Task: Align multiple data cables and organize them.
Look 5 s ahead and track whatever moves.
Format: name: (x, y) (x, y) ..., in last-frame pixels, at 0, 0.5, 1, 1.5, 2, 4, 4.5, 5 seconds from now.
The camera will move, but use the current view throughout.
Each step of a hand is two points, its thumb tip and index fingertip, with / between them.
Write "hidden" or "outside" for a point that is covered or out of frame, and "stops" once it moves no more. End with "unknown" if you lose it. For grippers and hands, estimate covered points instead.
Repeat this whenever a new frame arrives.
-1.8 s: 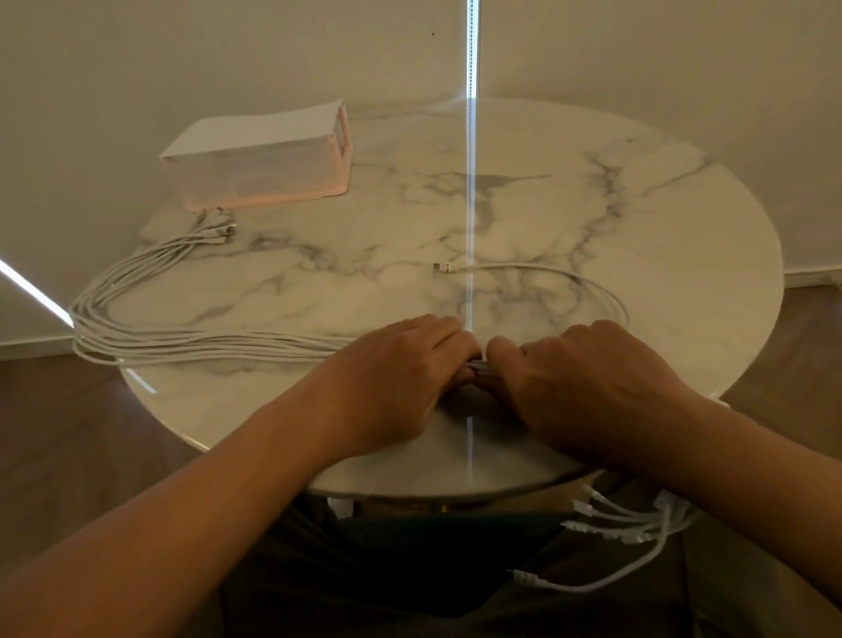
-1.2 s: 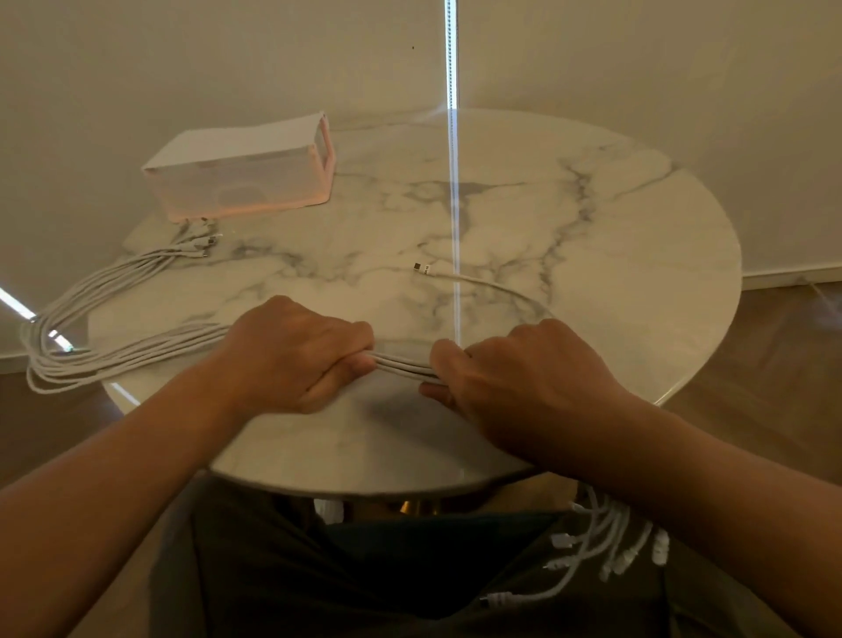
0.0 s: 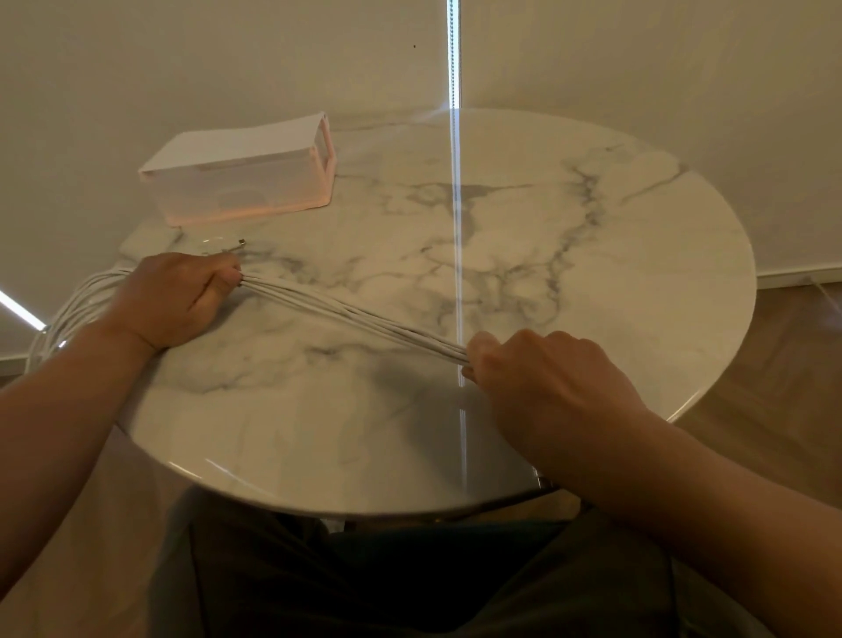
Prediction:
bundle of white data cables: (345, 313) (355, 321) (306, 305) (348, 305) (354, 318) (308, 313) (350, 353) (386, 387)
left hand: (236, 271)/(229, 283) (246, 281)/(235, 293) (290, 291)/(271, 305) (315, 309)/(316, 297) (266, 331)/(234, 320) (194, 241)/(198, 256) unknown
right hand: (483, 359)/(488, 371) (466, 372)/(500, 368) (301, 345)/(333, 307) (410, 322)/(411, 338) (472, 336)/(477, 357) (357, 350)/(375, 372) unknown

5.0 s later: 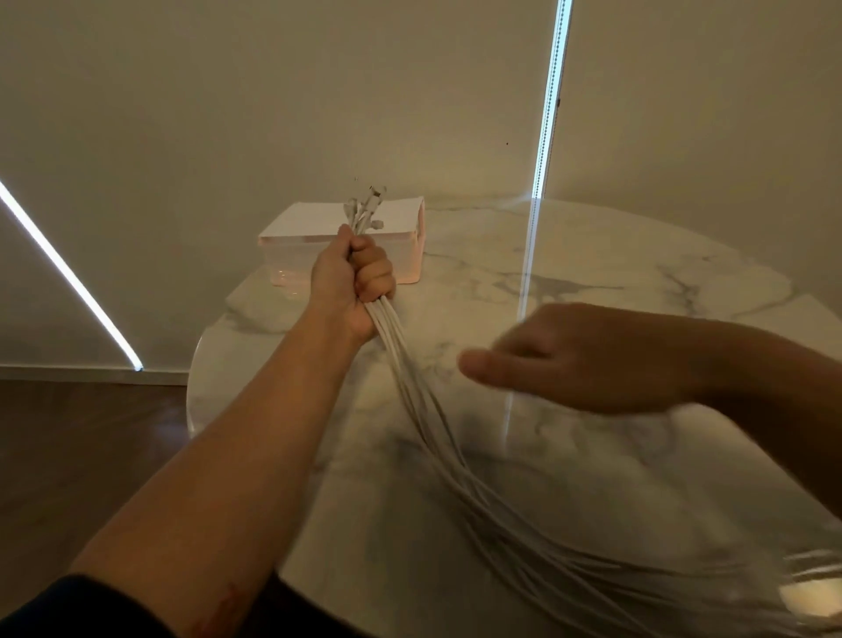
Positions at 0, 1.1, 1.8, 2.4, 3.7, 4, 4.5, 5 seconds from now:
bundle of white data cables: (467, 489) (437, 369) (446, 410) (437, 387) (440, 383) (445, 382) (438, 382) (436, 378)
left hand: (352, 229)/(362, 249) (405, 256)/(409, 271) (460, 271)/(450, 283) (460, 259)/(439, 283) (457, 239)/(467, 268) stops
right hand: (437, 359)/(516, 411) (422, 385)/(455, 418) (447, 241)/(456, 259) (443, 238)/(448, 248) (458, 242)/(459, 242) (459, 224)/(460, 230) (468, 226)/(468, 231) (474, 232)/(468, 233)

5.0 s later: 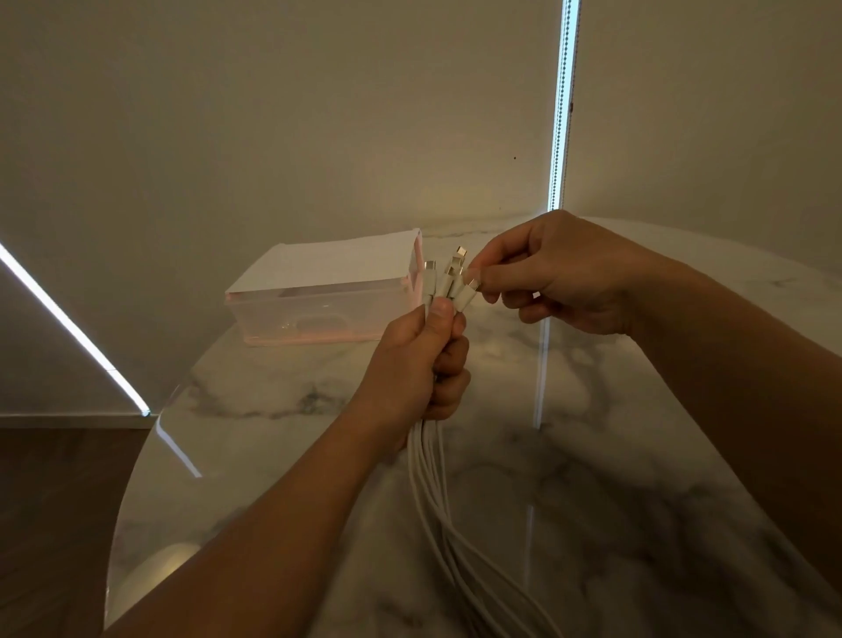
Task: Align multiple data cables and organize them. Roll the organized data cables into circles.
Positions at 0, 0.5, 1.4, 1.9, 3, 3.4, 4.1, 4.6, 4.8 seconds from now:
bundle of white data cables: (432, 497) (436, 500) (440, 509) stops
left hand: (445, 294)/(459, 338) (465, 303)/(464, 353) (467, 306)/(479, 357) (466, 300)/(491, 350) (450, 301)/(466, 343) (447, 299)/(463, 341) (462, 303)/(471, 353) (450, 307)/(466, 350) (453, 309)/(480, 353)
right hand: (474, 286)/(467, 287) (477, 257)/(463, 281) (466, 303)/(462, 288) (472, 289)/(467, 281) (460, 274)/(450, 275) (449, 293)/(450, 258) (460, 285)/(462, 274) (468, 268)/(463, 267) (466, 271)/(460, 270)

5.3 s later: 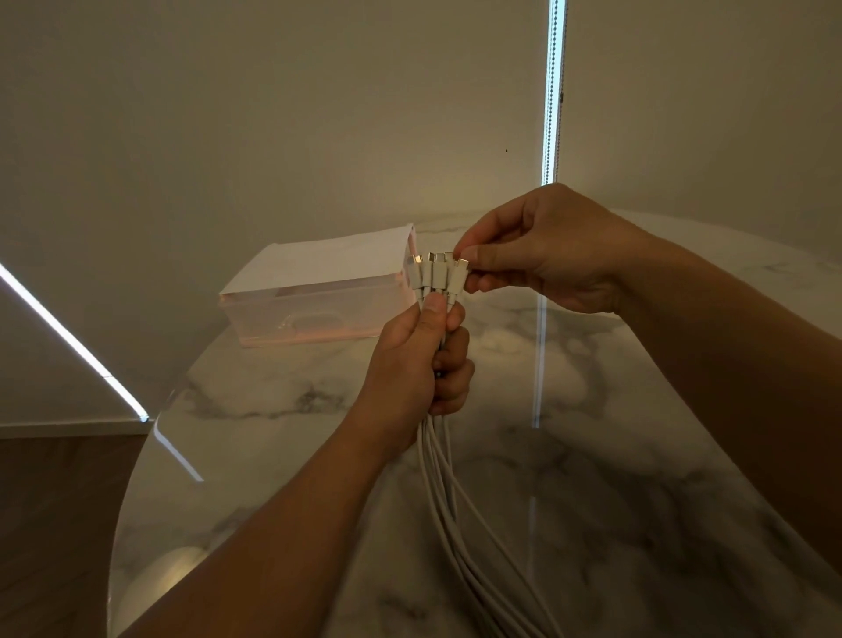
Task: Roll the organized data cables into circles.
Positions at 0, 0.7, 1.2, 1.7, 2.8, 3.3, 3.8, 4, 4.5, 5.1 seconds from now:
bundle of white data cables: (442, 497) (438, 492) (441, 491) (441, 492) (439, 498) (476, 532) (581, 584) (631, 606) outside outside
left hand: (437, 292)/(457, 335) (413, 283)/(436, 328) (434, 289)/(439, 330) (425, 285)/(470, 304) (451, 286)/(469, 336) (379, 236)/(408, 286) (375, 265)/(389, 289) (363, 277)/(372, 296) (345, 209)/(329, 203) (406, 350)/(479, 430)
right hand: (469, 262)/(458, 258) (446, 247)/(435, 249) (443, 259)/(440, 257) (447, 264)/(442, 259) (379, 260)/(420, 276) (465, 268)/(457, 323) (431, 409)/(427, 475) (464, 446)/(470, 507) (551, 408)/(600, 533) (584, 292)/(631, 370)

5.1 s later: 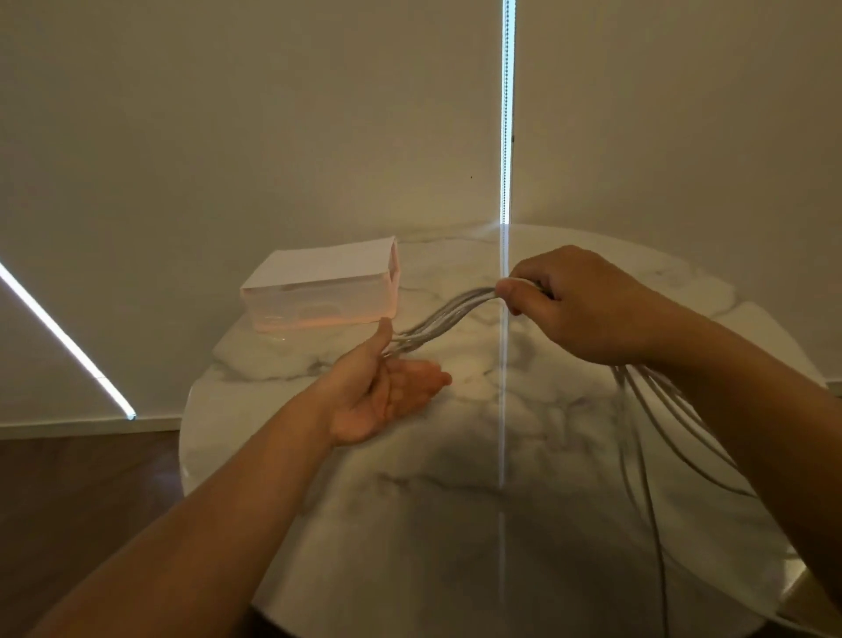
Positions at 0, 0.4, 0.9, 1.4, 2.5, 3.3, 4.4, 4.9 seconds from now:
bundle of white data cables: (629, 375) (638, 344) (655, 334) (665, 326) (530, 299) (593, 209) (538, 259) (466, 265)
left hand: (394, 320)/(442, 370) (488, 276)/(495, 306) (488, 314)/(469, 361) (482, 323)/(480, 377) (356, 211)/(355, 232) (400, 253)/(404, 278) (404, 279)/(404, 313) (391, 270)/(388, 294)
right hand: (495, 276)/(520, 318) (509, 269)/(540, 309) (537, 266)/(561, 306) (525, 278)/(524, 283) (545, 327)/(573, 356) (609, 225)/(619, 273) (529, 299)/(560, 214) (455, 276)/(491, 295)

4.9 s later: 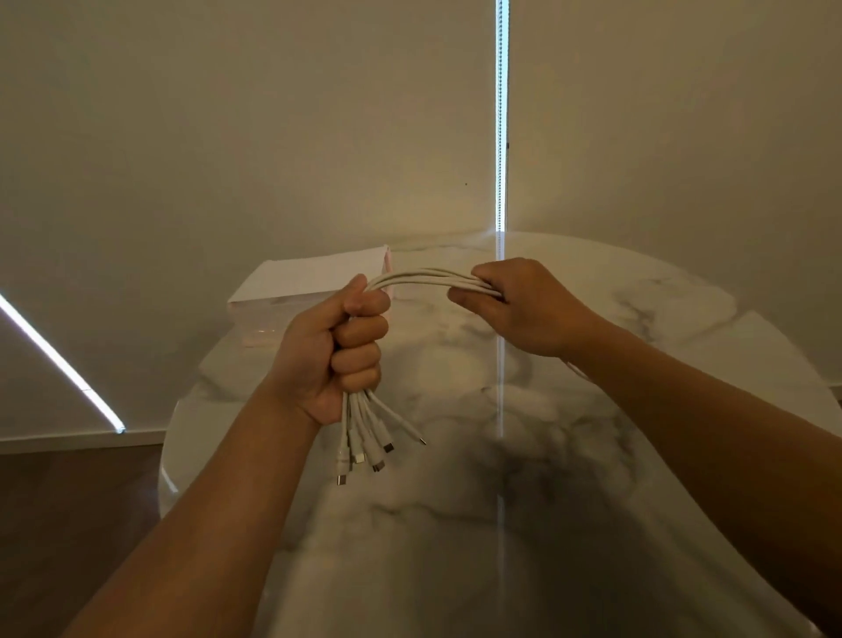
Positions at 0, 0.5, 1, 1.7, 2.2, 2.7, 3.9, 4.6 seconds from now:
bundle of white data cables: (460, 280) (450, 289) (431, 287) (464, 300) (486, 307) (491, 314) (543, 231) (500, 276)
left hand: (380, 286)/(377, 314) (403, 299)/(390, 326) (392, 281)/(379, 309) (385, 274)/(379, 295) (379, 271)/(379, 288) (363, 242)/(351, 267) (504, 361)/(516, 397) (380, 222)/(371, 252)
right hand: (448, 291)/(487, 311) (426, 302)/(409, 271) (441, 283)/(465, 313) (483, 305)/(484, 339) (515, 308)/(498, 345) (509, 327)/(523, 371) (570, 222)/(569, 280) (519, 293)/(532, 339)

